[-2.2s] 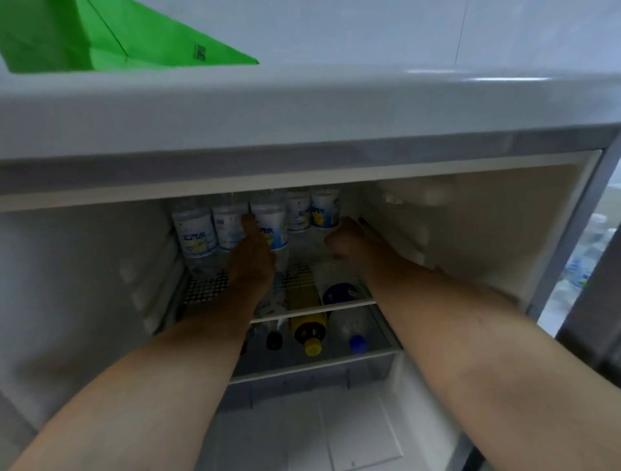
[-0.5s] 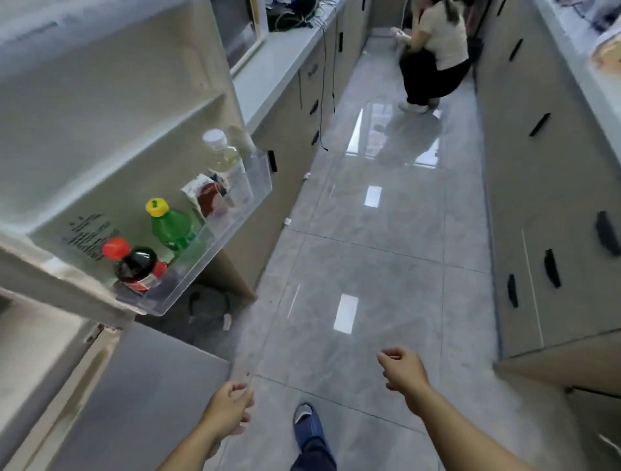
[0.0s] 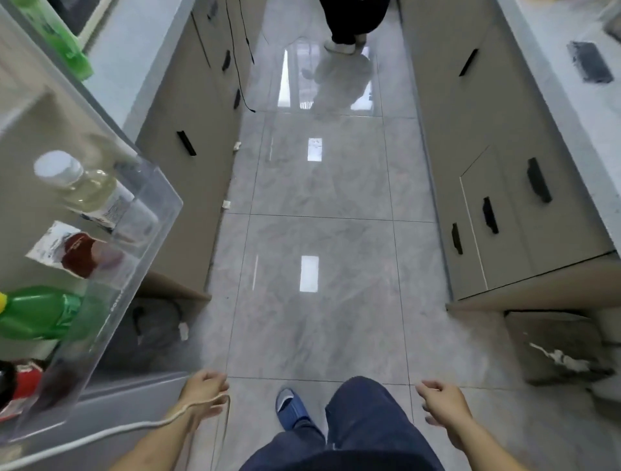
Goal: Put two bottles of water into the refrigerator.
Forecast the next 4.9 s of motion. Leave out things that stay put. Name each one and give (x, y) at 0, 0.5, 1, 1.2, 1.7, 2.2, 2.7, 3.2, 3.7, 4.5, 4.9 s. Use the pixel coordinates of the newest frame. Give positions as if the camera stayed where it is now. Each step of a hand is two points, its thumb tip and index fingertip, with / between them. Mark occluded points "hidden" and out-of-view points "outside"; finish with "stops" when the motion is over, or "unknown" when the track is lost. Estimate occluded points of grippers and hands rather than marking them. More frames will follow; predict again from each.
left hand: (224, 378)/(224, 382) (276, 237)/(275, 240) (258, 230)/(262, 232) (241, 200)/(245, 199) (205, 143)/(209, 146) (151, 94)/(153, 99) outside outside outside outside outside
right hand: (418, 387)/(420, 390) (434, 282)/(434, 286) (375, 160)/(377, 161) (362, 142)/(364, 145) (306, 102)/(312, 103) (176, 57)/(177, 60) outside outside outside outside outside

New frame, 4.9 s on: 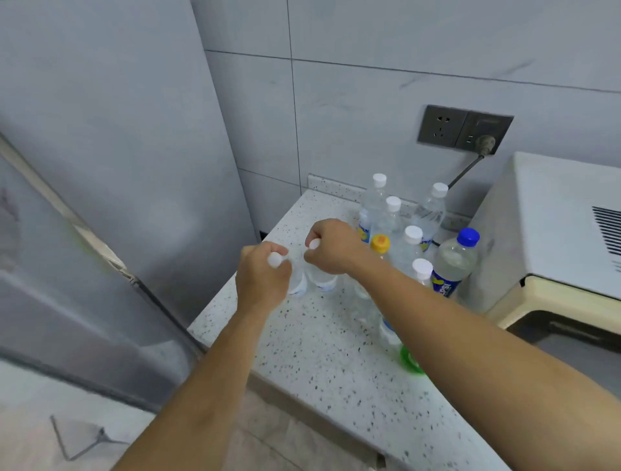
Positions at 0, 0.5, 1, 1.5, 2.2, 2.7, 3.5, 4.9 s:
clear water bottle with white cap and lemon label: (290, 276) (281, 308) (281, 307) (277, 395) outside outside outside outside
clear water bottle with white cap and lemon label: (322, 269) (317, 296) (325, 298) (356, 387) outside outside outside outside
left hand: (287, 260)/(287, 254) (294, 299)/(275, 281) (297, 329)/(279, 306) (277, 414)/(277, 385) outside outside outside outside
right hand: (308, 252)/(309, 246) (309, 293)/(321, 269) (305, 320)/(325, 289) (345, 398)/(351, 372) outside outside outside outside

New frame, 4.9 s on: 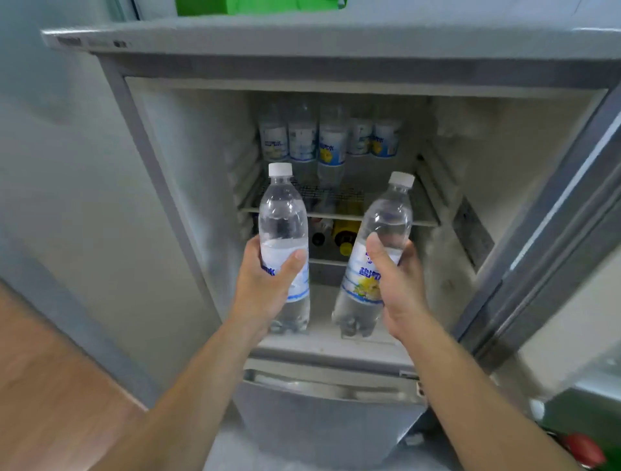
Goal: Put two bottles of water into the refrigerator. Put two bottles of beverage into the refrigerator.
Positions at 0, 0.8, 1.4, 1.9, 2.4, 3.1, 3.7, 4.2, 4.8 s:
clear water bottle with white cap and lemon label: (284, 251) (271, 141) (273, 146) (272, 144) (269, 144) (261, 146) (261, 146) hidden hidden
clear water bottle with white cap and lemon label: (375, 257) (357, 159) (351, 159) (360, 150) (360, 152) (354, 147) (354, 147) hidden hidden
left hand: (302, 252)/(282, 240) (294, 146)/(269, 133) (291, 162)/(266, 136) (286, 160)/(260, 131) (282, 161)/(255, 135) (290, 173)/(284, 170) (336, 210)/(329, 207) outside outside
right hand: (367, 237)/(375, 237) (346, 137)/(373, 133) (333, 172)/(359, 160) (341, 158)/(374, 144) (348, 164)/(378, 154) (354, 176)/(364, 169) (376, 237)/(390, 229) outside outside

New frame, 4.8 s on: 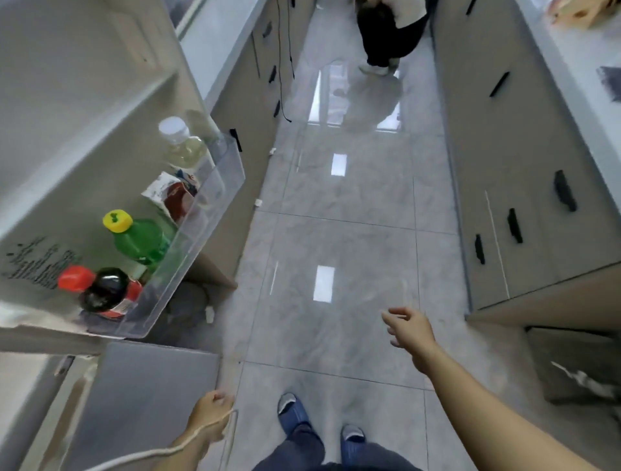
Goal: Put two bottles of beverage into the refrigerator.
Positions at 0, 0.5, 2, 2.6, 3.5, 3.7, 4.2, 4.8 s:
clear bottle with white cap and bright blue label: hidden hidden (121, 32) (121, 32) (117, 31) (127, 29) (143, 48) (205, 86)
green tea bottle with green cap: hidden (149, 49) (149, 49) (149, 49) (153, 49) (164, 46) (184, 49) (207, 58)
left hand: (235, 395)/(231, 402) (259, 309)/(260, 314) (268, 130)/(272, 133) (222, 83)/(223, 91) outside outside (160, 18)/(130, 24) (208, 46)/(199, 65)
right hand: (382, 316)/(387, 315) (451, 391)/(453, 396) (373, 121)/(377, 118) (223, 38)/(218, 41) (148, 19)/(141, 5) (158, 13)/outside (184, 17)/(164, 7) (213, 28)/(202, 21)

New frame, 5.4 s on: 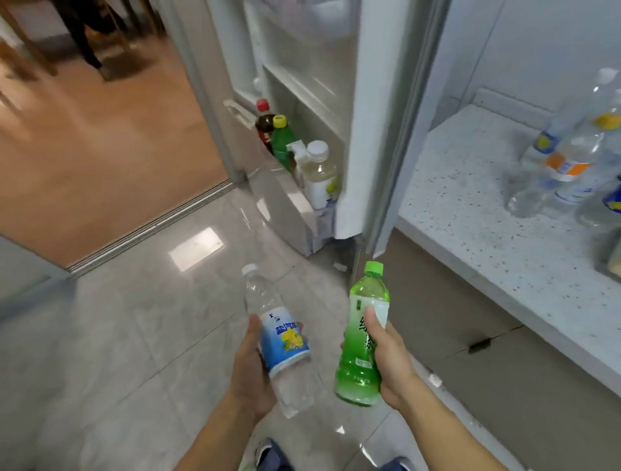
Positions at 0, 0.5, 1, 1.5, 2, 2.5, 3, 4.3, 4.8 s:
clear bottle with white cap and bright blue label: (281, 342) (108, 343) (70, 229) (90, 163) (132, 89) (193, 30) outside outside outside
green tea bottle with green cap: (364, 335) (181, 300) (123, 210) (136, 160) (160, 103) (228, 34) outside outside outside
left hand: (257, 314)/(300, 328) (78, 316)/(112, 325) (48, 203)/(86, 221) (84, 148)/(90, 151) (127, 80)/(136, 80) (194, 22)/(199, 19) outside outside outside
right hand: (362, 312)/(351, 320) (153, 292)/(169, 295) (102, 200)/(117, 206) (121, 153)/(135, 152) (149, 93)/(164, 96) (217, 22)/(235, 27) outside outside outside

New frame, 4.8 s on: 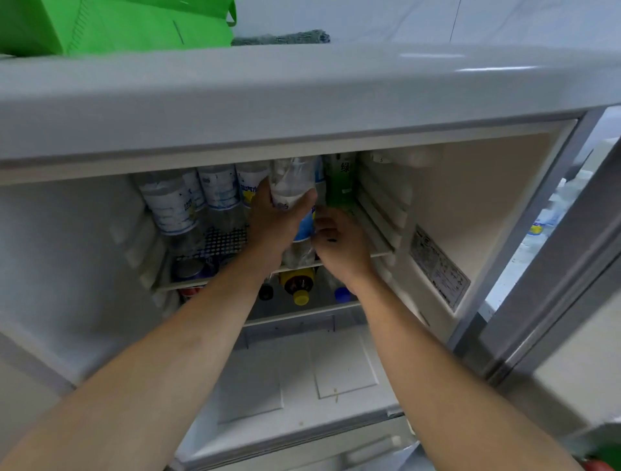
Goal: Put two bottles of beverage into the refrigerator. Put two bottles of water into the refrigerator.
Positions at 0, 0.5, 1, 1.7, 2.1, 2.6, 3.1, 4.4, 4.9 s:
clear bottle with white cap and bright blue label: (294, 204) (331, 189) (323, 185) (321, 183) (321, 183) hidden hidden hidden hidden
left hand: (311, 191)/(291, 176) (285, 210)/(281, 205) (257, 226)/(258, 220) (296, 255)/(309, 262) (482, 411)/(493, 418) outside outside outside outside
right hand: (309, 237)/(306, 221) (316, 203)/(335, 189) (307, 193)/(336, 180) (341, 253)/(347, 243) (566, 465)/(569, 449) outside outside outside outside

